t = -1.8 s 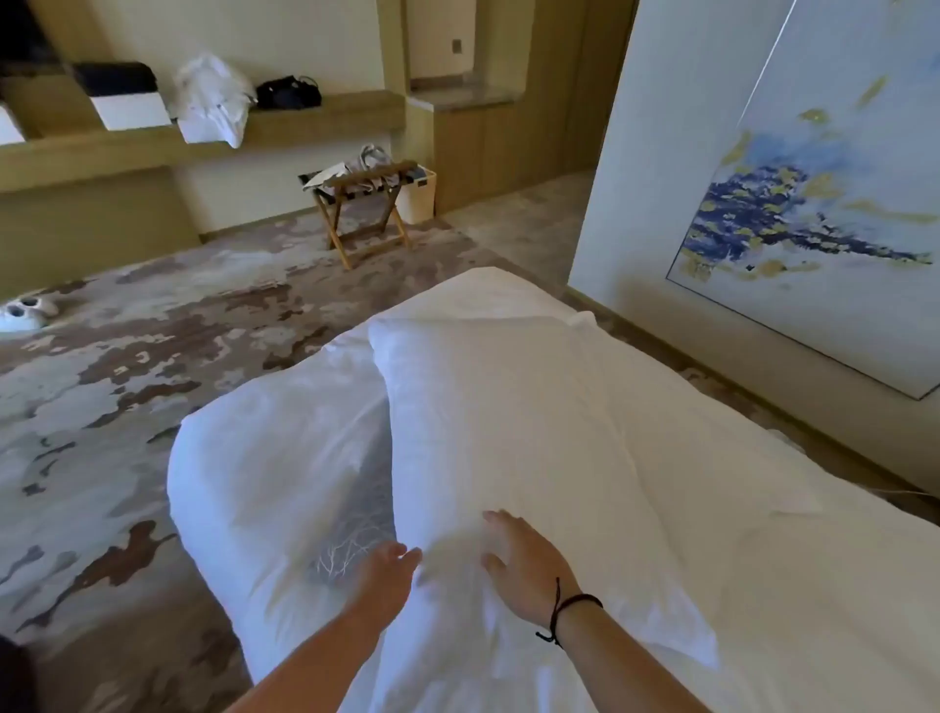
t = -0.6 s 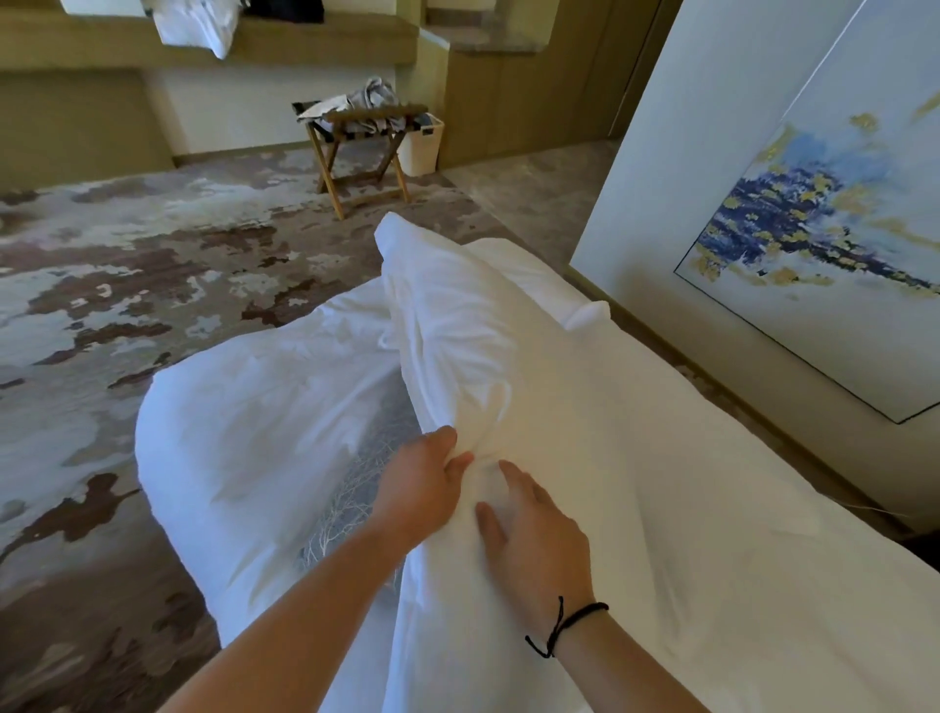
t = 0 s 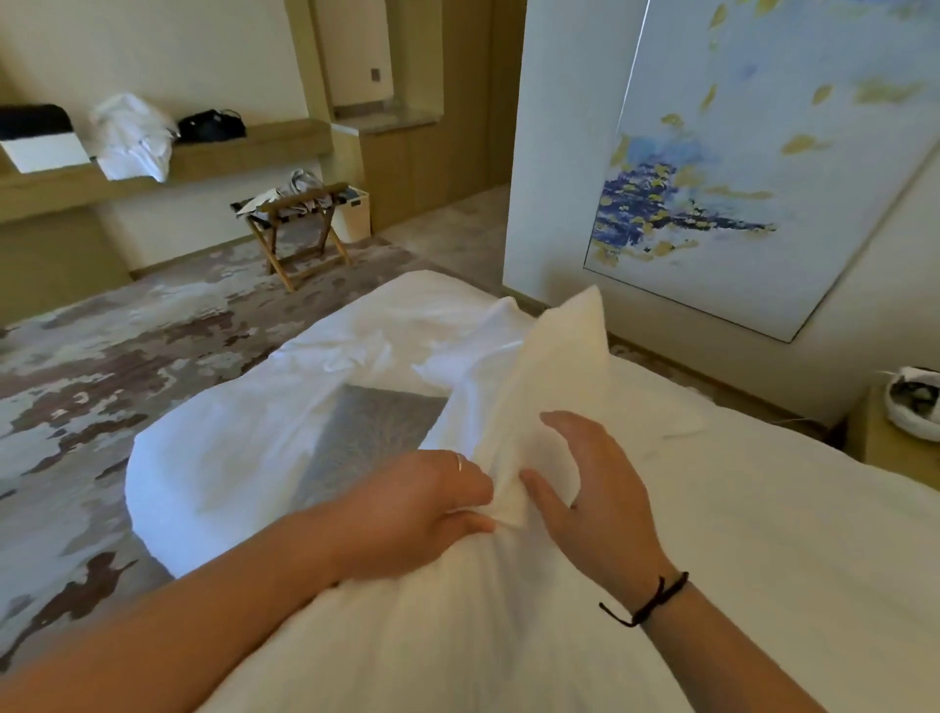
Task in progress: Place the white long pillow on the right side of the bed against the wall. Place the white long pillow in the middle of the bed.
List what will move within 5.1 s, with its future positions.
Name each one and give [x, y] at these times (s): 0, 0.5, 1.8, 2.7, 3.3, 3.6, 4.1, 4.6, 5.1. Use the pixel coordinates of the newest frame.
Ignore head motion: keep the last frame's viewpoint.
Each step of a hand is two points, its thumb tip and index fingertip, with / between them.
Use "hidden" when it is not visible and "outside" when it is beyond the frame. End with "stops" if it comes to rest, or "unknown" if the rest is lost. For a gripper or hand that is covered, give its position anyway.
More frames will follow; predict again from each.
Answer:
large white long pillow: [492, 566] outside outside outside outside outside outside stops
left hand: [493, 517]/[453, 517] [405, 657]/[388, 648] [934, 640]/[892, 648] outside outside outside outside [506, 553]/[511, 550] [482, 489]/[482, 464]
right hand: [526, 468]/[539, 418] [514, 678]/[516, 626] outside outside unknown

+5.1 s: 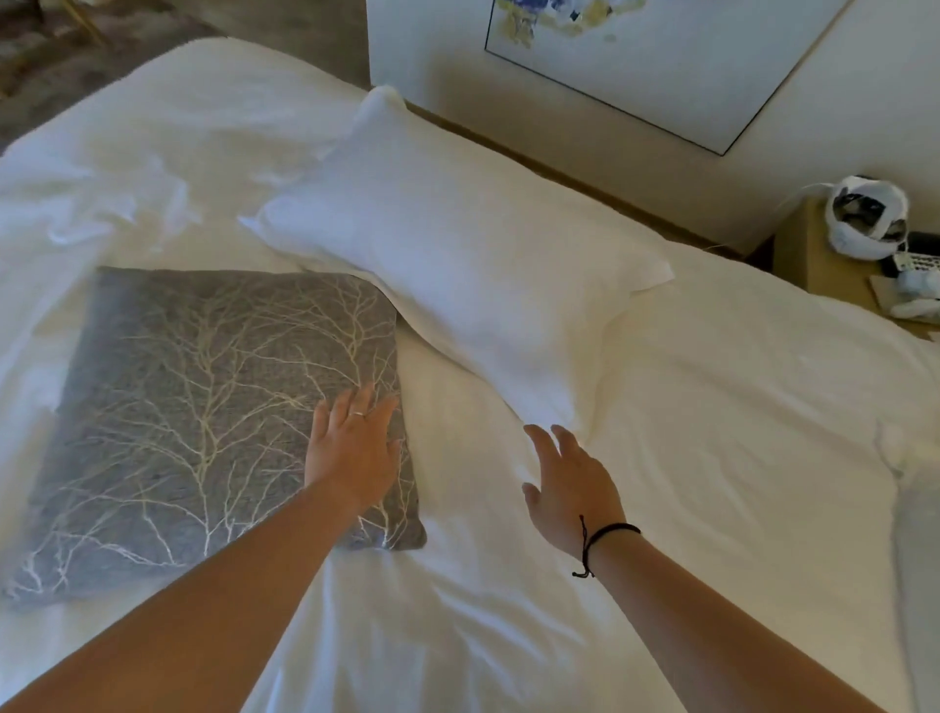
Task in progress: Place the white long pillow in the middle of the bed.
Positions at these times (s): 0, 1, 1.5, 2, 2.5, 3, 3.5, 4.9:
smaller white long pillow: [463, 257] [433, 257] [456, 354] [485, 486] [487, 496] [493, 529] [489, 522] outside
left hand: [398, 432]/[392, 387] [417, 404]/[402, 369] [543, 471]/[519, 423] outside/[571, 643] outside/[528, 641] outside/[518, 711] [494, 648]/[499, 639] outside
right hand: [529, 480]/[534, 424] [535, 388]/[510, 355] [590, 587]/[573, 538] outside outside/[574, 682] [555, 577]/[487, 562] [522, 558]/[543, 560] outside

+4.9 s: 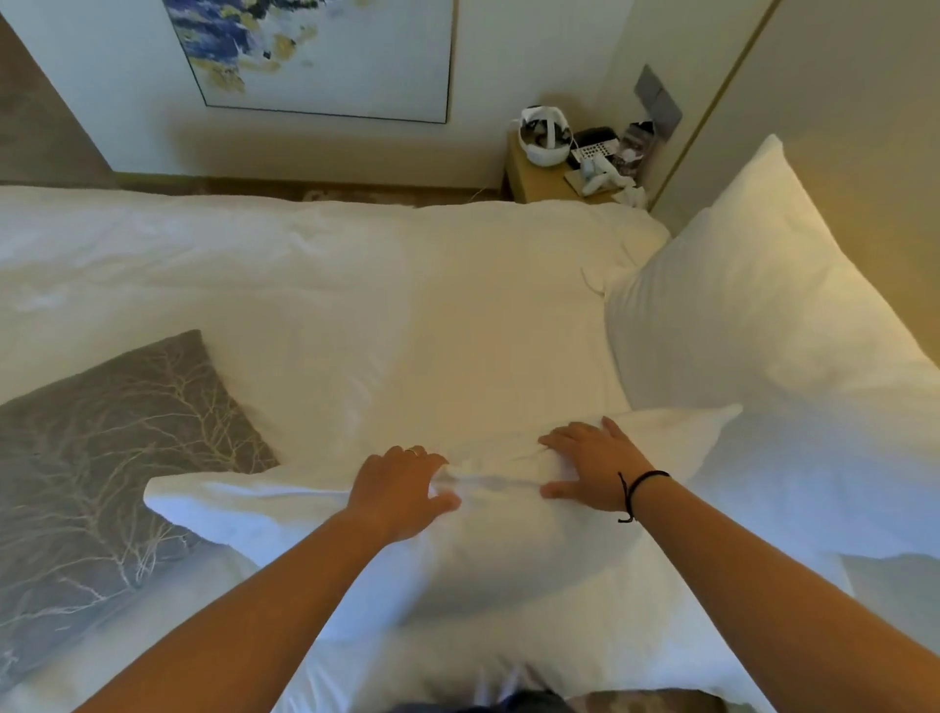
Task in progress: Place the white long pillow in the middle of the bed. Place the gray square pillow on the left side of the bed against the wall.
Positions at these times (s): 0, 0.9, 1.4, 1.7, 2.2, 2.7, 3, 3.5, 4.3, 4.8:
smaller white long pillow: [470, 529] [610, 382] [588, 392] [588, 387] [597, 389] [634, 393] stops
gray square pillow with branch pattern: [103, 485] [103, 485] [103, 485] [103, 485] [103, 485] [103, 485] [103, 485] [103, 485] [102, 484] [235, 414]
left hand: [459, 494]/[445, 463] [727, 321]/[698, 272] [716, 392]/[682, 371] [713, 392]/[695, 395] [734, 436]/[698, 393] [631, 444]/[613, 422] [446, 465]/[437, 451] [202, 545]/[188, 526] [174, 551]/[126, 508] [312, 483]/[221, 418]
right hand: [539, 488]/[540, 438] [770, 349]/[785, 371] [732, 434]/[736, 448] [754, 437]/[773, 440] [805, 459]/[784, 452] [660, 445]/[657, 419] [510, 472]/[502, 443] [289, 492]/[294, 470] [215, 477]/[230, 475] [292, 421]/[325, 413]

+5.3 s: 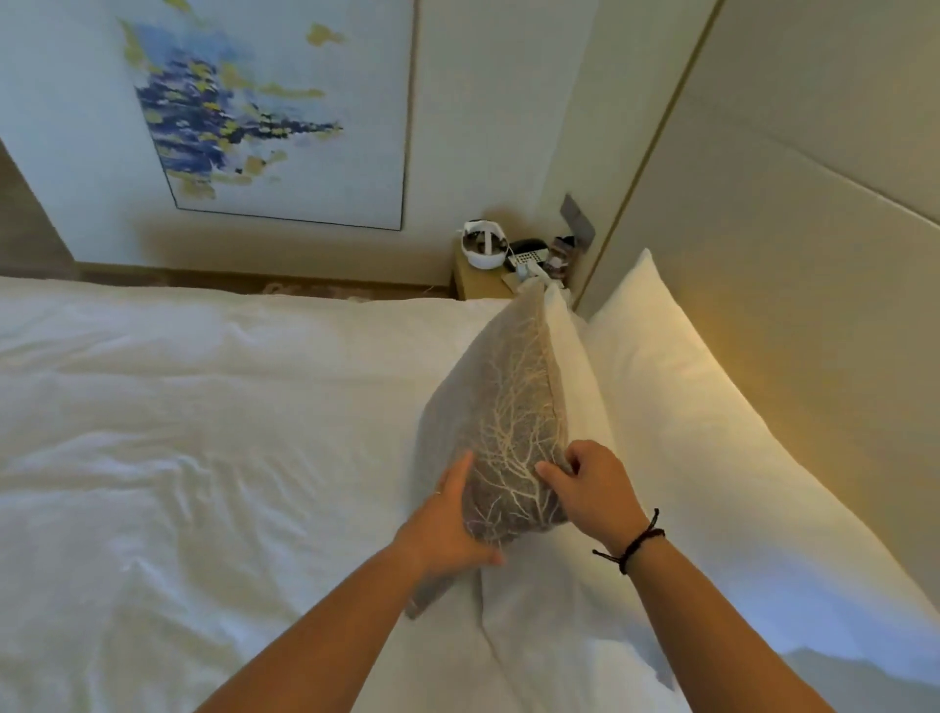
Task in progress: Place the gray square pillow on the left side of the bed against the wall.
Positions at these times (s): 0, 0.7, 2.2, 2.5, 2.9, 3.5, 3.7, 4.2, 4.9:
large white long pillow: [720, 470] [720, 470] [720, 470] [724, 452] [717, 466] [704, 456] [707, 456] [712, 449] [754, 479]
gray square pillow with branch pattern: [492, 434] [553, 438] stops
left hand: [516, 554]/[467, 444] [620, 505]/[590, 440] [648, 462]/[634, 423] [738, 437]/[744, 423] [719, 416]/[744, 408] [719, 388]/[706, 390] [719, 386]/[714, 386] [704, 369]/[702, 369] [813, 460]/[797, 454]
right hand: [540, 464]/[577, 481] [612, 569]/[629, 527] [743, 529]/[748, 517] [820, 519]/[828, 527] [800, 493]/[818, 515] [761, 476]/[792, 487] [779, 479]/[796, 486] [804, 456]/[811, 473] [881, 507]/[878, 505]

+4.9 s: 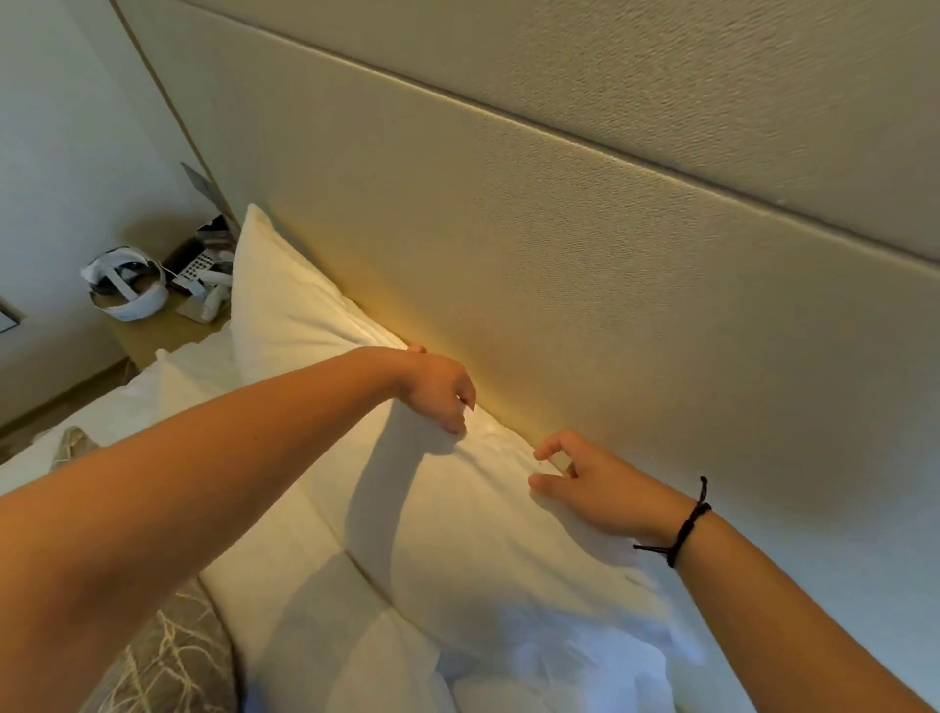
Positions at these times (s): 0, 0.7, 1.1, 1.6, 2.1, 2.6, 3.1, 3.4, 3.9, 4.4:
large white long pillow: [433, 485] [450, 487] [427, 474] [369, 422] [370, 397] [400, 474] stops
smaller white long pillow: [294, 573] [294, 573] [294, 573] [294, 573] [294, 573] [294, 573] [270, 577] [251, 582] [252, 616] [267, 623]
left hand: [467, 429]/[463, 417] [491, 387]/[492, 392] [408, 363]/[420, 349] [341, 307]/[343, 300] [334, 290]/[331, 273] [265, 390]/[271, 365] [241, 510]/[246, 519] [213, 506]/[220, 507] [251, 542]/[277, 523] [246, 518]/[251, 519]
right hand: [527, 472]/[533, 457] [639, 491]/[636, 512] [550, 456]/[531, 455] [392, 354]/[391, 360] [415, 342]/[404, 351] [313, 433]/[320, 427] [273, 615]/[322, 603] [294, 593]/[298, 611] [287, 624]/[306, 629] [333, 659]/[318, 645]

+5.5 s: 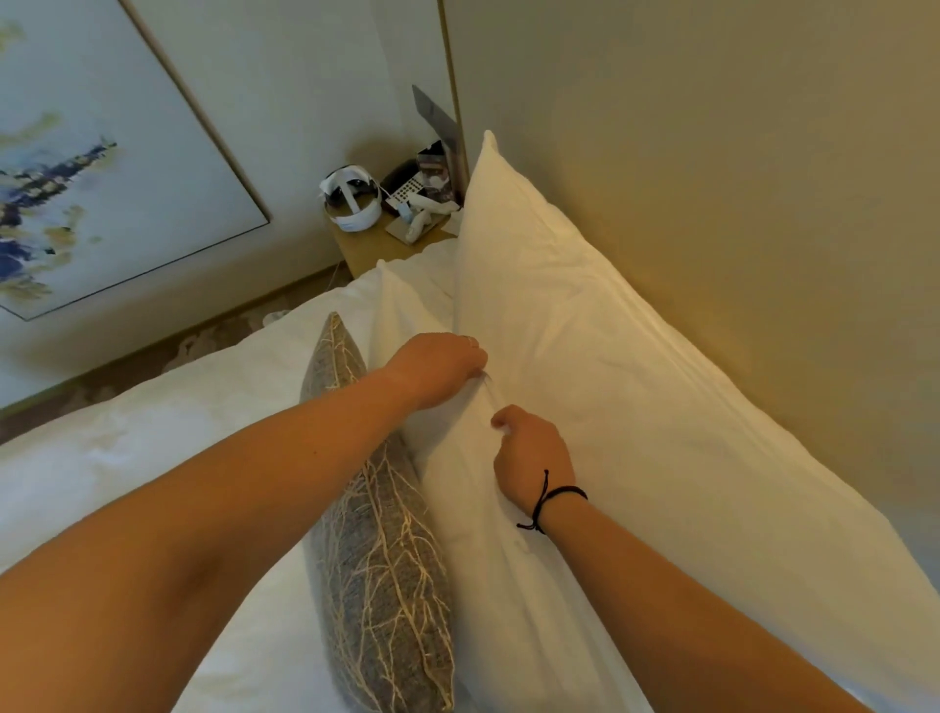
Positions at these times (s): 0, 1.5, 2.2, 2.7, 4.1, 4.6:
large white long pillow: [639, 426] [639, 426] [639, 426] [639, 426] [665, 452] [676, 451]
smaller white long pillow: [485, 500] [464, 462] [464, 462] [512, 530] [588, 603] [588, 603]
gray square pillow with branch pattern: [374, 529] [377, 523] [403, 490] [383, 511] [410, 546] [410, 546]
left hand: [477, 365]/[475, 370] [320, 507]/[329, 507] [378, 475]/[351, 462] [498, 570]/[400, 507] [563, 636]/[453, 574] [714, 677]/[605, 588]
right hand: [513, 440]/[496, 415] [382, 561]/[349, 502] [416, 543]/[415, 475] outside outside outside

